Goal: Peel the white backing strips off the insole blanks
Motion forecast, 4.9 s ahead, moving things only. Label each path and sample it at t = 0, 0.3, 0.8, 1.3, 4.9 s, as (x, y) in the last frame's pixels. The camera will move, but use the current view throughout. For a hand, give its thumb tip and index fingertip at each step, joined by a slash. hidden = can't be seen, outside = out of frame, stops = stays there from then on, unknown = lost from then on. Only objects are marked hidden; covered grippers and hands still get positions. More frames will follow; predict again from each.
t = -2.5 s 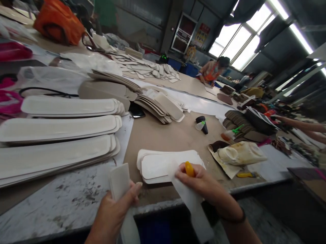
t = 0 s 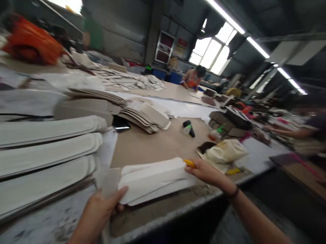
yellow-handled glue brush: (191, 164) (186, 165) (183, 166) (202, 171) (245, 150)
white backing strip: (155, 178) (151, 182) (150, 181) (156, 181) (157, 145)
white insole blank: (155, 182) (154, 184) (153, 184) (158, 184) (157, 145)
left hand: (132, 183)/(123, 196) (127, 187)/(116, 197) (130, 187)/(117, 195) (130, 188)/(124, 193) unknown
right hand: (188, 169)/(188, 172) (185, 168)/(185, 168) (185, 168)/(186, 167) (189, 166)/(193, 172) (241, 141)/(241, 149)

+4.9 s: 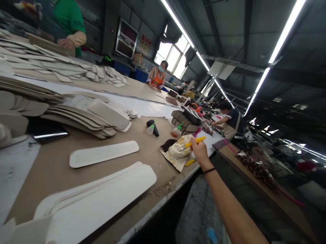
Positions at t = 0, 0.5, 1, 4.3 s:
yellow-handled glue brush: (194, 142) (182, 144) (196, 152) (130, 203)
right hand: (190, 135)/(191, 142) (179, 143)/(180, 146) (187, 145)/(188, 151) (104, 197)/(119, 201)

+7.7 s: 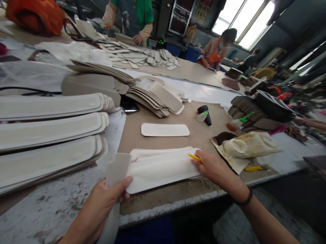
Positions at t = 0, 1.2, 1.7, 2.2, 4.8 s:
yellow-handled glue brush: (196, 159) (222, 178) (226, 166) (220, 131) (268, 159)
bunch of white strips: (116, 182) hidden hidden (120, 175) (121, 181)
white backing strip: (163, 169) (160, 176) (162, 167) (165, 133) (165, 133)
white insole blank: (163, 173) (160, 179) (162, 167) (165, 133) (165, 133)
right hand: (195, 159)/(196, 162) (202, 170)/(207, 177) (208, 155)/(211, 163) (206, 121)/(206, 133) (258, 147)/(258, 154)

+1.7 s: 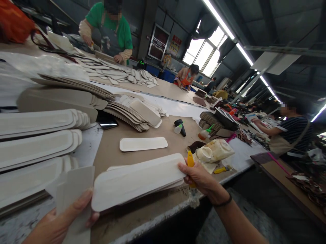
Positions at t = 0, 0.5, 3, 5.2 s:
yellow-handled glue brush: (192, 169) (187, 141) (221, 159) (149, 199)
bunch of white strips: hidden (90, 198) (92, 206) (77, 240)
white backing strip: (140, 181) (144, 146) stops
white insole blank: (140, 181) (144, 146) stops
right hand: (178, 162)/(182, 169) (176, 133)/(178, 144) (214, 151)/(216, 157) (139, 195)/(136, 205)

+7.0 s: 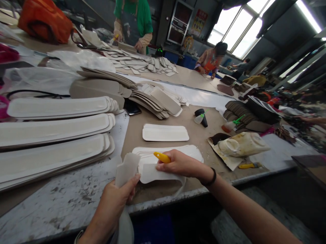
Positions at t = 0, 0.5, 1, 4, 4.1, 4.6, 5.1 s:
yellow-handled glue brush: (164, 158) (151, 160) (144, 166) (217, 178) (215, 179) (212, 138) (212, 128)
bunch of white strips: (125, 178) (127, 178) (122, 183) (116, 178) (116, 177) (112, 155) (117, 163)
white backing strip: (173, 176) (173, 177) (168, 181) (163, 174) (164, 175) (173, 139) (164, 130)
white insole blank: (171, 167) (171, 167) (171, 167) (164, 176) (165, 176) (173, 139) (164, 130)
left hand: (143, 172)/(132, 191) (145, 173)/(135, 191) (141, 179)/(131, 186) (136, 177)/(128, 189) (136, 177)/(128, 189) (130, 151)/(127, 168) (136, 160)/(131, 165)
right hand: (156, 168)/(161, 173) (152, 165)/(154, 163) (146, 171)/(149, 169) (203, 167)/(206, 174) (203, 168)/(205, 174) (196, 132)/(204, 140) (200, 122)/(203, 132)

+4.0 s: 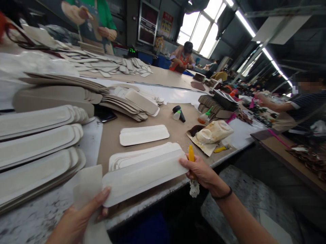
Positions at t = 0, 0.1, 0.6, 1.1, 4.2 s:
yellow-handled glue brush: (192, 166) (190, 167) (184, 131) (183, 122) (162, 170)
bunch of white strips: (88, 195) (87, 194) (79, 171) (89, 178) (106, 213)
white backing strip: (146, 176) (147, 176) (150, 139) (143, 132) (143, 132)
white insole blank: (146, 178) (146, 177) (150, 139) (143, 132) (143, 132)
left hand: (112, 187)/(106, 203) (111, 188)/(105, 202) (100, 162)/(102, 181) (112, 169)/(108, 176) (123, 196)/(126, 206)
right hand: (178, 159)/(184, 164) (178, 160)/(183, 165) (169, 128)/(178, 134) (172, 119)/(177, 127) (147, 166)/(154, 170)

